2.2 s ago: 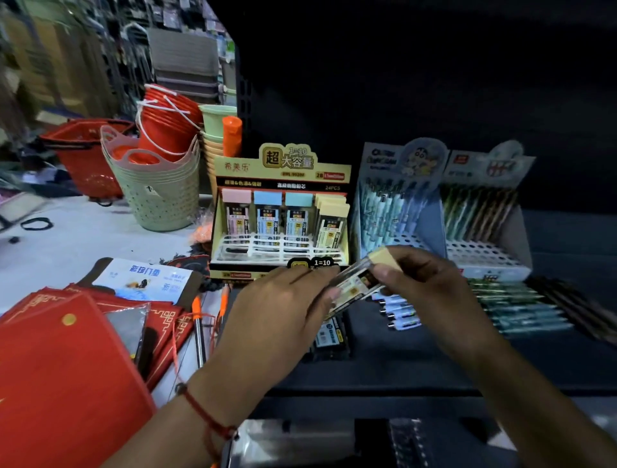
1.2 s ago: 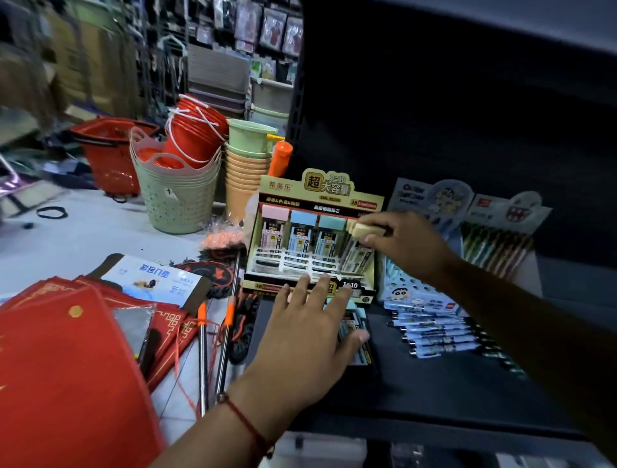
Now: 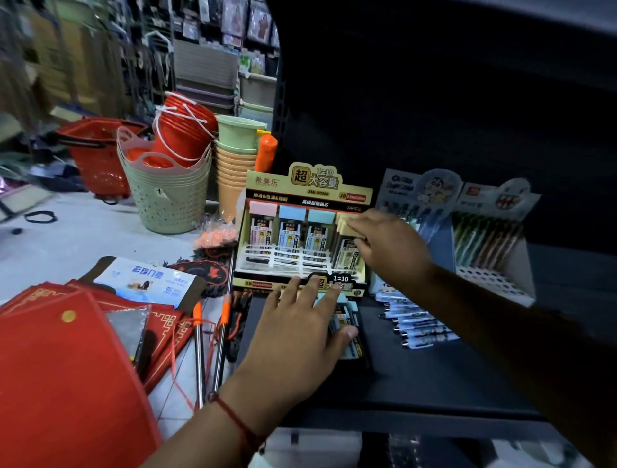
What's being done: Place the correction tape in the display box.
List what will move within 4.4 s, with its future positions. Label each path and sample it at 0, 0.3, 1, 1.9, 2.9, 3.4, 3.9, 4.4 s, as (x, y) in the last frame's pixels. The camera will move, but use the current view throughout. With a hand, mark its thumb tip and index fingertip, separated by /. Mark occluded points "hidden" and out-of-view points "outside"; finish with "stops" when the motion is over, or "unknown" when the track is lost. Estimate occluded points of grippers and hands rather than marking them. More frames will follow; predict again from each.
teal-capped pencil lead case: hidden (345, 331) (336, 322) (369, 318) (350, 213) (316, 232) (311, 233) (313, 228)
teal-capped pencil lead case: hidden hidden hidden (338, 279) (313, 287) (314, 302) (322, 306) (323, 305)
teal-capped pencil lead case: hidden hidden hidden hidden (318, 294) (317, 311) (325, 315) (326, 313)
left hand: (354, 323)/(340, 274) (340, 317)/(334, 276) (321, 341)/(320, 315) (354, 283)/(370, 285) (328, 301)/(317, 252) (323, 318)/(318, 267) (331, 322)/(326, 269) (335, 320)/(328, 265)
right hand: (358, 239)/(348, 216) (349, 262)/(352, 225) (334, 320)/(358, 283) (358, 313)/(377, 256) (363, 197)/(362, 188) (324, 220)/(318, 208) (314, 221)/(308, 212) (317, 209)/(315, 201)

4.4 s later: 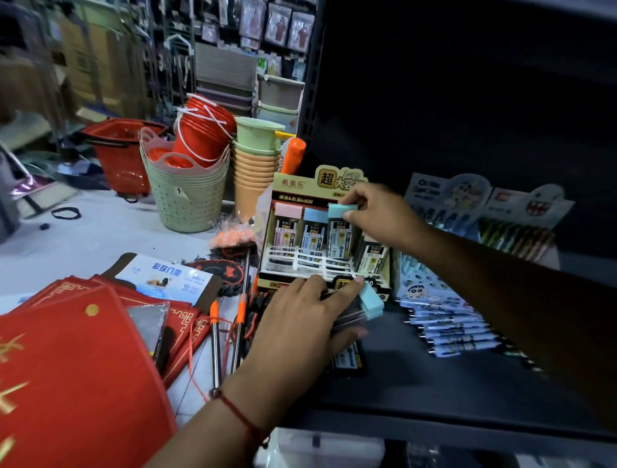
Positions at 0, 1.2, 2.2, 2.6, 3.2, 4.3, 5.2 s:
teal-capped pencil lead case: (353, 310) (361, 311) (361, 310) (357, 308) (336, 296) (367, 232) (344, 241)
teal-capped pencil lead case: (356, 317) (364, 319) (364, 319) (360, 315) (340, 303) (335, 295) (336, 305)
left hand: (365, 325)/(357, 269) (377, 328)/(370, 269) (374, 325)/(367, 268) (372, 321)/(362, 264) (354, 310)/(344, 259) (347, 299)/(340, 254) (348, 311)/(343, 260)
right hand: (344, 212)/(342, 204) (343, 220)/(337, 211) (352, 209)/(349, 199) (352, 223)/(349, 220) (365, 290)/(333, 262) (396, 218)/(390, 212) (346, 225)/(337, 225)

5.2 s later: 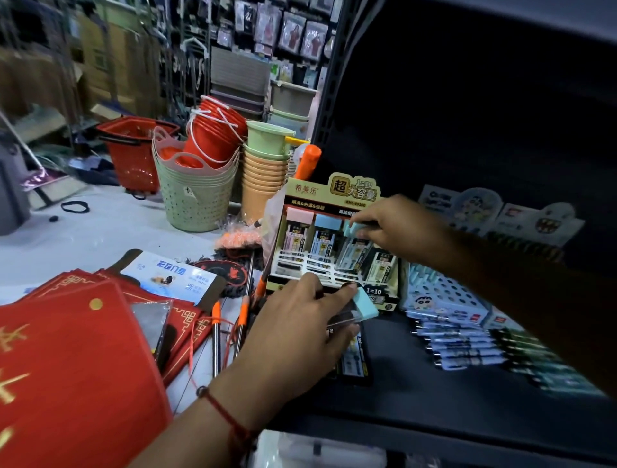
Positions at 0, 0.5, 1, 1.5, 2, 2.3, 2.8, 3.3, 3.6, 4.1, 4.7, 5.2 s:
teal-capped pencil lead case: (347, 312) (347, 313) (342, 305) (369, 305) (389, 308) (400, 265) (359, 250) (353, 256) (352, 257) stops
blue-capped pencil lead case: (354, 355) (354, 355) (354, 355) (354, 355) (354, 355) (354, 355) (354, 355) (354, 355) (354, 355) (351, 344) (369, 354) (400, 326)
pink-capped pencil lead case: hidden hidden hidden hidden hidden hidden hidden hidden hidden (328, 308) (329, 323) (337, 327)
left hand: (359, 318)/(355, 267) (356, 319)/(354, 269) (353, 315)/(351, 270) (383, 310)/(375, 289) (370, 308)/(366, 284) (373, 328)/(356, 273) (369, 325)/(350, 270) (358, 327)/(342, 273) (356, 327)/(341, 274) (335, 330)/(339, 292) (350, 343)/(322, 316) (335, 350)/(329, 304)
right hand: (358, 232)/(349, 232) (355, 240)/(346, 226) (361, 272)/(345, 240) (383, 308)/(378, 293) (420, 292)/(417, 273) (423, 251)/(419, 245) (362, 236)/(355, 224) (357, 240)/(349, 229) (359, 242)/(348, 222) (345, 343)/(344, 308) (356, 372)/(373, 332) (385, 309)/(383, 313)

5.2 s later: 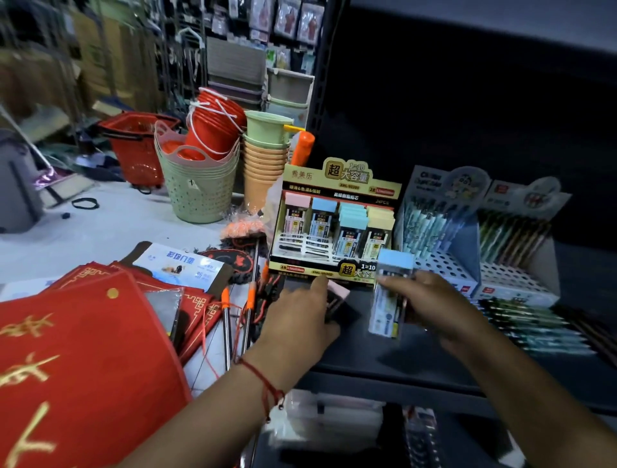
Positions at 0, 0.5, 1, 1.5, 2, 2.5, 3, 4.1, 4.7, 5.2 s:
blue-capped pencil lead case: (389, 294) (339, 203) (324, 217) (318, 218) (316, 221) (312, 223) (308, 221) (319, 222) (319, 212) (319, 212)
pink-capped pencil lead case: (333, 297) (282, 284) (275, 261) (298, 264) (314, 276) (313, 276) (318, 277) (310, 269) (335, 281) (349, 298)
pink-capped pencil lead case: hidden (289, 288) (284, 266) (305, 270) (321, 281) (321, 283) (325, 283) (317, 275) (334, 291) (337, 293)
pink-capped pencil lead case: hidden (293, 291) (286, 270) (307, 274) (323, 285) (322, 286) (327, 286) (318, 279) (336, 295) (327, 287)
left hand: (332, 318)/(326, 279) (289, 266)/(304, 270) (290, 275)/(283, 224) (301, 279)/(302, 228) (312, 289)/(319, 234) (314, 290)/(318, 236) (318, 294)/(322, 239) (311, 284)/(315, 233) (332, 309)/(336, 242) (349, 276)/(372, 299)
right hand: (376, 280)/(375, 285) (345, 180)/(347, 172) (321, 208)/(321, 192) (312, 209)/(311, 200) (310, 209)/(304, 202) (306, 211)/(304, 204) (303, 204)/(299, 201) (324, 215)/(324, 201) (334, 276)/(324, 275) (361, 268)/(348, 260)

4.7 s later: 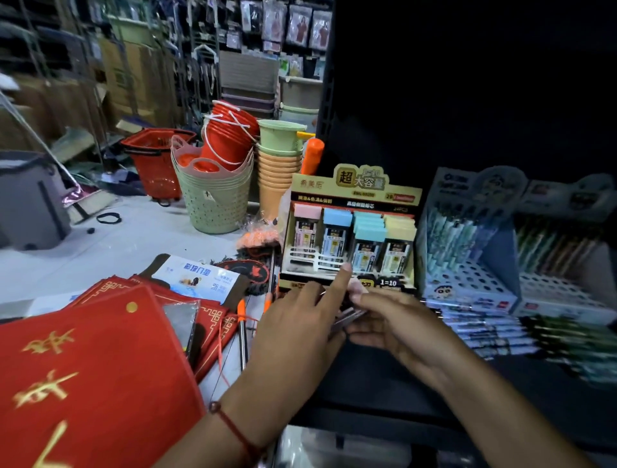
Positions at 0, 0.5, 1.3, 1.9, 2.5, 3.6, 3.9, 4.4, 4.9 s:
pink-capped pencil lead case: (348, 307) (365, 331) (376, 238) (326, 241) (327, 245) (328, 239) (328, 239) (328, 231) (296, 219)
pink-capped pencil lead case: (349, 315) (351, 321) (322, 290) (316, 296) (329, 294) (321, 290) (305, 279) (307, 289) (309, 291)
pink-capped pencil lead case: (351, 319) (341, 311) (326, 297) (319, 302) (333, 301) (326, 296) (312, 286) (311, 294) (312, 297)
left hand: (347, 335)/(349, 259) (365, 301)/(393, 327) (317, 313)/(317, 261) (314, 309)/(313, 258) (328, 312)/(326, 265) (334, 301)/(338, 293) (316, 286)/(319, 289) (316, 298)/(312, 259) (311, 306)/(308, 264)
right hand: (349, 297)/(337, 295) (380, 287)/(364, 278) (406, 213)/(404, 214) (329, 220)/(333, 216) (327, 227)/(336, 223) (339, 293)/(339, 262) (329, 264)/(321, 245) (329, 212)/(326, 205) (307, 190)/(303, 182)

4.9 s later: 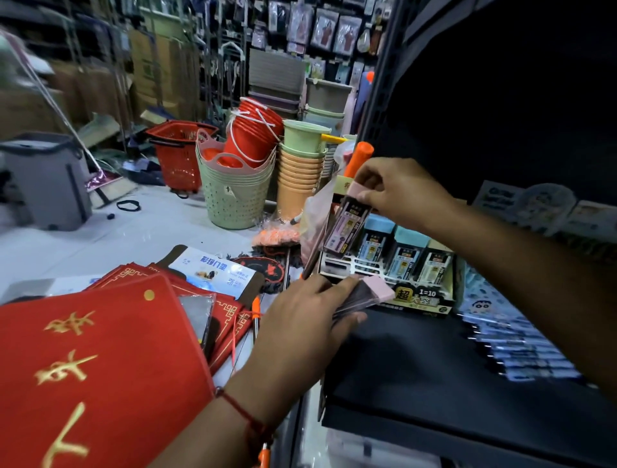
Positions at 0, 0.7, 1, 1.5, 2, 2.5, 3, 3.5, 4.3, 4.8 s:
pink-capped pencil lead case: (360, 294) (359, 296) (359, 296) (350, 295) (373, 318) (407, 244) (355, 232) (352, 238) (339, 245) (340, 242)
pink-capped pencil lead case: (362, 301) (362, 303) (362, 303) (353, 301) (365, 327) (351, 306) (350, 304) (351, 304) (344, 306) (344, 303)
left hand: (364, 310)/(357, 267) (363, 310)/(356, 268) (364, 309)/(358, 263) (356, 309)/(351, 267) (387, 335)/(390, 308) (356, 322)/(354, 283) (356, 318)/(357, 284) (355, 317)/(356, 283) (349, 320)/(349, 288) (349, 312)/(351, 281)
right hand: (356, 193)/(354, 185) (351, 205)/(346, 198) (342, 210)/(334, 197) (367, 223)/(346, 203) (391, 319)/(382, 309) (437, 238)/(436, 227) (376, 213)/(366, 210) (366, 218)/(357, 217) (337, 223)/(334, 215) (352, 217)/(347, 217)

